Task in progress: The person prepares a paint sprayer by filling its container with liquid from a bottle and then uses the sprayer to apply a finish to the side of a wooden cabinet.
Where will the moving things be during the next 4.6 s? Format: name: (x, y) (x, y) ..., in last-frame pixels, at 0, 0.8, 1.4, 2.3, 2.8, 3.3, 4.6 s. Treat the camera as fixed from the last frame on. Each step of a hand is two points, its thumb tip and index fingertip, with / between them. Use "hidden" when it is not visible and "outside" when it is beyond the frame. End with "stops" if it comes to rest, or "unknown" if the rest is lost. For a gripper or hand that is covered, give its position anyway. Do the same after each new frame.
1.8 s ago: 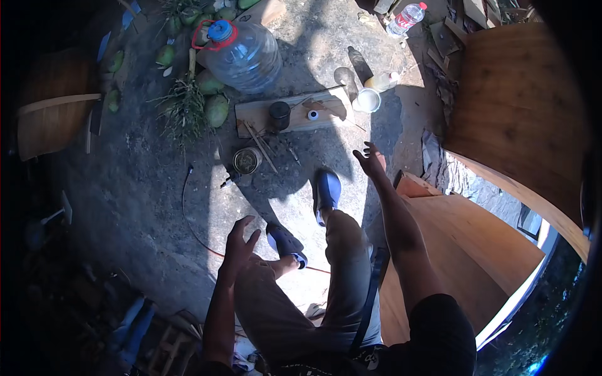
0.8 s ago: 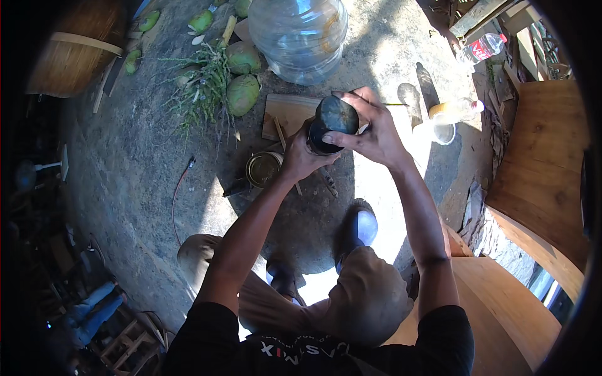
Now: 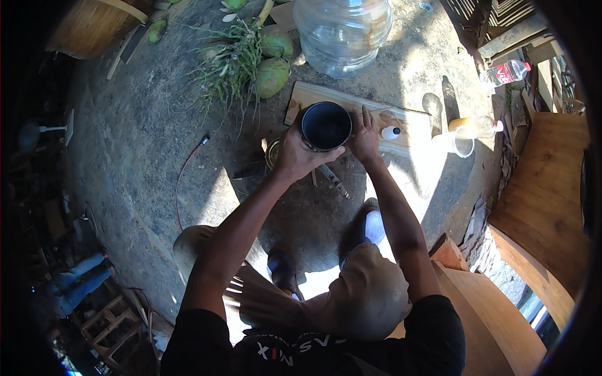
metal spray gun with dark paint cup: (325, 132) (418, 116) (458, 90) hidden hidden (80, 44) (253, 167)
red air hose with metal coupler: (178, 186) (176, 189) (210, 140) (183, 199) (116, 298) (127, 289) (259, 222)
left hand: (344, 154)/(328, 115) (209, 149)/(201, 136) (212, 140)/(205, 129) (200, 189)/(203, 165) (176, 187)/(179, 173) (193, 174)/(192, 165) (277, 176)/(259, 138)
right hand: (345, 127)/(357, 107) (386, 173)/(381, 155) (393, 180)/(407, 156) (128, 145)/(129, 42) (55, 135)/(58, 102) (81, 135)/(86, 112) (405, 160)/(411, 163)

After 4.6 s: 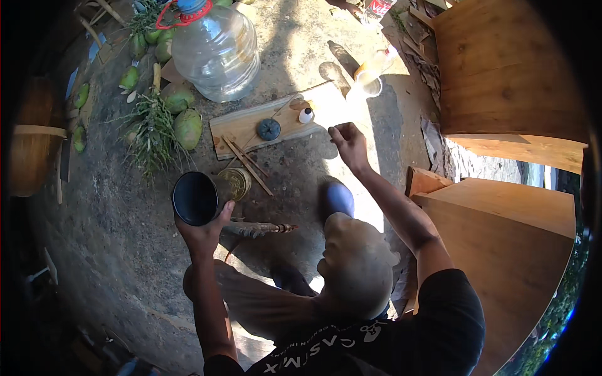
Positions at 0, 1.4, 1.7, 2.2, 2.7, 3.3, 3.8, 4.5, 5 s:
metal spray gun with dark paint cup: (200, 204) (250, 183) (237, 190) (224, 194) (229, 189) (253, 141) (243, 138) (249, 134) (244, 146)
red air hose with metal coupler: (235, 246) (264, 240) (261, 247) (263, 251) (270, 252) (289, 229) (293, 231) (293, 226) (293, 226)
clear plastic cup: (367, 88) (300, 140) (282, 150) (254, 164) (255, 164) (369, 93) (315, 64) stops
left hand: (228, 203)/(199, 182) (288, 179)/(253, 136) (285, 182)/(249, 139) (278, 181)/(246, 143) (280, 183)/(248, 143) (271, 151)/(257, 131) (258, 147)/(245, 132) (263, 142)/(246, 130) (266, 120)/(243, 106)
right hand: (327, 130)/(336, 129) (336, 151)/(304, 109) (326, 149)/(278, 114) (307, 143)/(244, 129) (304, 154)/(254, 124) (352, 102)/(371, 88) (303, 76)/(320, 61) (306, 82)/(321, 66) (305, 127)/(307, 109)

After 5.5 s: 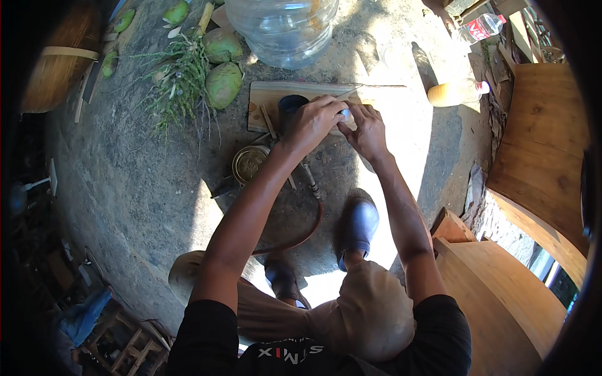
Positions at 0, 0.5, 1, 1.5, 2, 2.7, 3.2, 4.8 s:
small white bottle: (346, 117) (327, 108) (317, 96) (315, 97) (310, 96) (306, 97) (309, 95) (372, 115)
small black bottle cap: (340, 113) (304, 94) (288, 96) (294, 103) (288, 107) (286, 108) (285, 106) (344, 173)
left hand: (343, 117)/(344, 106) (315, 96)/(306, 91) (297, 99)/(291, 94) (303, 106)/(293, 86) (304, 108)/(292, 79) (303, 109)/(290, 80) (298, 107)/(290, 83) (341, 177)/(344, 167)
right hand: (341, 125)/(345, 103) (330, 117)/(330, 95) (329, 105)/(321, 81) (328, 105)/(320, 83) (329, 97)/(317, 83) (327, 94)/(314, 83) (328, 99)/(317, 82) (362, 121)/(371, 106)

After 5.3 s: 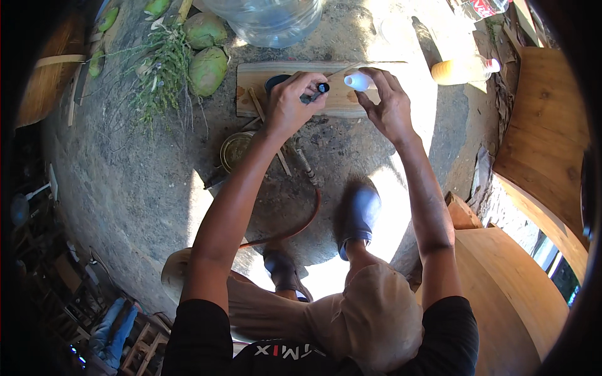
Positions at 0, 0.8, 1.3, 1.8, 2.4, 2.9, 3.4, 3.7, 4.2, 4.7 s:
small white bottle: (358, 82) (301, 72) (296, 72) (296, 72) (309, 72) (304, 73) (296, 74) (295, 74) (298, 72) (319, 75)
small black bottle cap: (322, 88) (264, 89) (260, 90) (260, 90) (263, 88) (266, 87) (261, 90) (259, 91) (259, 90) hidden
left hand: (325, 95)/(323, 78) (295, 84)/(281, 55) (291, 84)/(277, 55) (290, 85)/(277, 55) (271, 80)/(294, 63) (289, 88)/(281, 75) (293, 89)/(282, 72) (293, 89)/(280, 69) (289, 88)/(281, 71) (271, 79)/(292, 58)
right hand: (361, 91)/(363, 71) (328, 71)/(308, 55) (324, 69)/(302, 55) (324, 70)/(302, 55) (327, 78)/(316, 57) (324, 78)/(310, 58) (322, 71)/(303, 58) (322, 71)/(302, 58) (321, 74)/(305, 57) (333, 83)/(325, 61)

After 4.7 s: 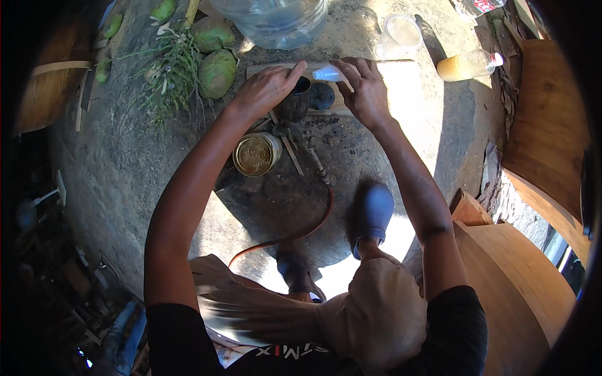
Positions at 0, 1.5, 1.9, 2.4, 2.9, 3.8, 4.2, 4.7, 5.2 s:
metal spray gun with dark paint cup: (293, 105) (293, 105) (288, 97) (310, 121) (357, 167) (334, 176) (305, 170) (218, 212) (201, 255)
round dark paint cup lid: (321, 96) (321, 96) (321, 96) (321, 96) (321, 96) (321, 96) (321, 96) (321, 96) (227, 249)
red air hose with metal coupler: (315, 228) (315, 228) (315, 228) (313, 231) (315, 246) (304, 249) (303, 248) (274, 256) (208, 287)
small white bottle: (328, 74) (376, 90) stops
thin wooden stirring stick: (395, 61) hidden (391, 87) (435, 98) (381, 206) (351, 190) (419, 146) (395, 86) hidden
left hand: (281, 80)/(301, 59) (338, 89)/(327, 48) (308, 109)/(281, 90) (331, 140)/(306, 98) (361, 185)/(341, 129) (343, 187)/(315, 138) (324, 183)/(289, 137) (260, 217)/(213, 175) (240, 254)/(175, 224)
right hand: (342, 82)/(334, 61) (367, 98)/(375, 81) (391, 106)/(394, 92) (462, 136)/(462, 122) (423, 192)/(420, 191) (406, 193)/(397, 183) (454, 174)/(450, 166) (383, 117)/(391, 109) (309, 111)/(307, 86)

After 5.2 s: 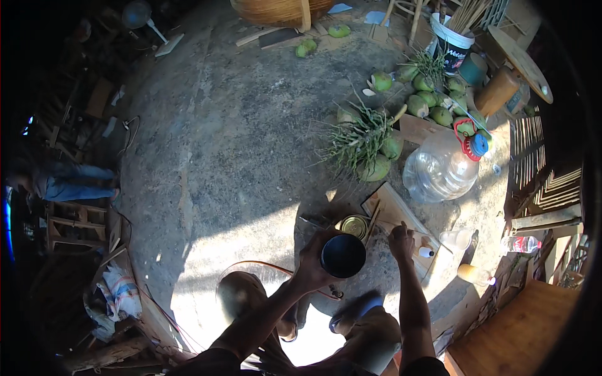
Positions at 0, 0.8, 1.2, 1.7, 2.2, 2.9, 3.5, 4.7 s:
red air hose with metal coupler: (268, 264) outside hidden outside outside outside outside (128, 375)
left hand: (352, 272)/(339, 232) outside/(50, 304) unknown

